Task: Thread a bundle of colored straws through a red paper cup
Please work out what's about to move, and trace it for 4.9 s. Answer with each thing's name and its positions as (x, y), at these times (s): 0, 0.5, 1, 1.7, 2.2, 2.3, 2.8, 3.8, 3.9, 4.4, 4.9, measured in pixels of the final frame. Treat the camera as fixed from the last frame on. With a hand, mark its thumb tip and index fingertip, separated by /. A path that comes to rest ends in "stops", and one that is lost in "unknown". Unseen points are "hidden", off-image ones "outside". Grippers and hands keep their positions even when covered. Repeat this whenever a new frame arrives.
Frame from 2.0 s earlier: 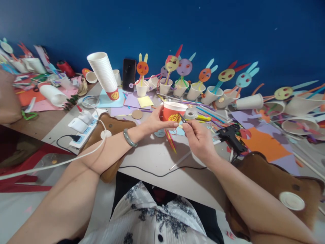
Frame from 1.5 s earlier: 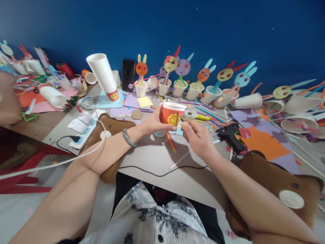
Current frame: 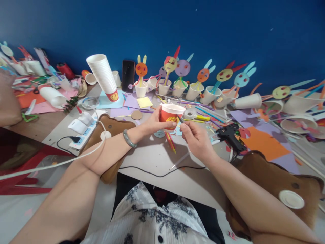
left hand: (179, 124)/(171, 111) (179, 125)/(171, 109) (178, 120)/(170, 109) (177, 122)/(168, 100) (176, 119)/(169, 119) (175, 118)/(169, 119) (174, 118)/(169, 119) (175, 119)/(167, 124) (176, 119)/(167, 124) (175, 119)/(168, 124) (175, 120)/(170, 124)

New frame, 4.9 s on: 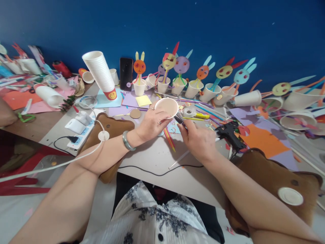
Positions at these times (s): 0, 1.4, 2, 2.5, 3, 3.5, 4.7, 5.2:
left hand: (174, 118)/(170, 122) (173, 119)/(170, 122) (172, 120)/(171, 121) (171, 111)/(167, 111) (174, 113)/(170, 112) (174, 116)/(168, 118) (173, 118)/(170, 121) (174, 118)/(169, 121)

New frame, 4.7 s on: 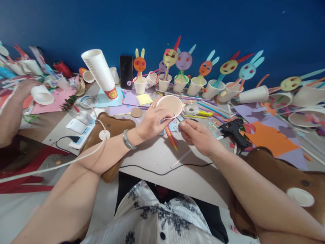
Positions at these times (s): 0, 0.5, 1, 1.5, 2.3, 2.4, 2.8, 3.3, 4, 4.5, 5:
left hand: (174, 117)/(172, 119) (175, 117)/(171, 119) (177, 117)/(170, 120) (177, 117)/(171, 120) (174, 112)/(172, 108) (175, 112)/(172, 109) (176, 113)/(170, 115) (176, 116)/(169, 118) (172, 115)/(169, 117) (167, 114)/(168, 117) (168, 120)/(170, 124)
right hand: (177, 121)/(182, 132) (177, 121)/(181, 130) (178, 122)/(181, 129) (177, 122)/(181, 130) (180, 120)/(186, 132) (180, 120)/(185, 132) (179, 119)/(185, 131) (178, 118)/(183, 129) (179, 123)/(186, 130) (181, 124)/(186, 125) (183, 128)/(189, 130)

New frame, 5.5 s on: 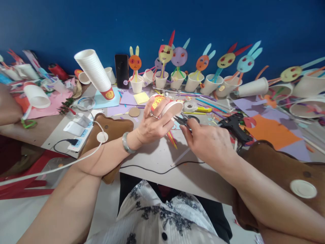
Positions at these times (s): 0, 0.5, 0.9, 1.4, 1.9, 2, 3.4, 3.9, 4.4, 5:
red paper cup: (166, 107) (165, 106) (166, 105) (168, 106) (166, 105) (165, 105) (173, 121) (173, 123) (173, 121) (175, 120)
small black scissors: (184, 121) (183, 120) (184, 121) (185, 122) (185, 120) (184, 121) hidden (189, 114) (191, 112) (193, 115)
left hand: (165, 119)/(169, 123) (166, 119)/(168, 122) (165, 119)/(168, 123) (167, 121)/(170, 127) (166, 120)/(169, 124) (165, 119)/(169, 123) (175, 114)/(171, 116) (175, 115)/(170, 116) (175, 113)/(172, 113) (173, 114)/(165, 119)

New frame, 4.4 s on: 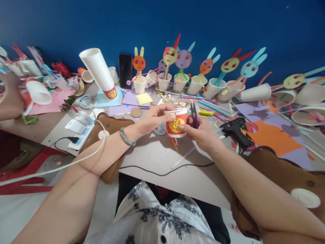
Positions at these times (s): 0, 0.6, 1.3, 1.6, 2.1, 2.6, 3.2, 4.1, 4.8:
red paper cup: (176, 123) (177, 122) (181, 118) (181, 119) (180, 119) (190, 110) (188, 114) (189, 115) (178, 120)
small black scissors: (194, 115) (196, 118) (200, 116) (199, 118) (197, 117) (209, 120) (200, 127) (217, 120) (209, 118)
left hand: (179, 115)/(175, 115) (176, 116)/(167, 120) (177, 113)/(174, 115) (178, 115)/(173, 118) (178, 116)/(175, 118) (176, 110)/(171, 107) (176, 121)/(176, 124) (181, 121)/(187, 116) (179, 115)/(179, 119)
right hand: (176, 125)/(191, 124) (171, 128)/(191, 124) (175, 125)/(194, 122) (175, 125)/(194, 122) (174, 126)/(193, 123) (184, 122)/(198, 115) (183, 125)/(197, 123) (195, 122)/(202, 120) (186, 123)/(198, 122)

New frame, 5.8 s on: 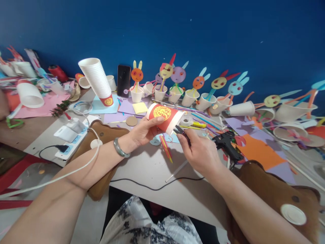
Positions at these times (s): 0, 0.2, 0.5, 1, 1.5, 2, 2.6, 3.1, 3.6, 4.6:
left hand: (166, 116)/(167, 115) (167, 117)/(168, 115) (168, 117)/(168, 115) (168, 117)/(168, 116) (168, 116)/(167, 118) (161, 108)/(164, 113) (161, 110)/(163, 112) (164, 113)/(165, 114) stops
right hand: (178, 134)/(181, 137) (179, 135)/(181, 138) (179, 136)/(183, 140) (178, 136)/(182, 140) (178, 135)/(182, 141) (188, 135)/(188, 136) (183, 132)/(185, 133) (179, 133)/(181, 136) (179, 134)/(180, 138) (179, 135)/(181, 141)

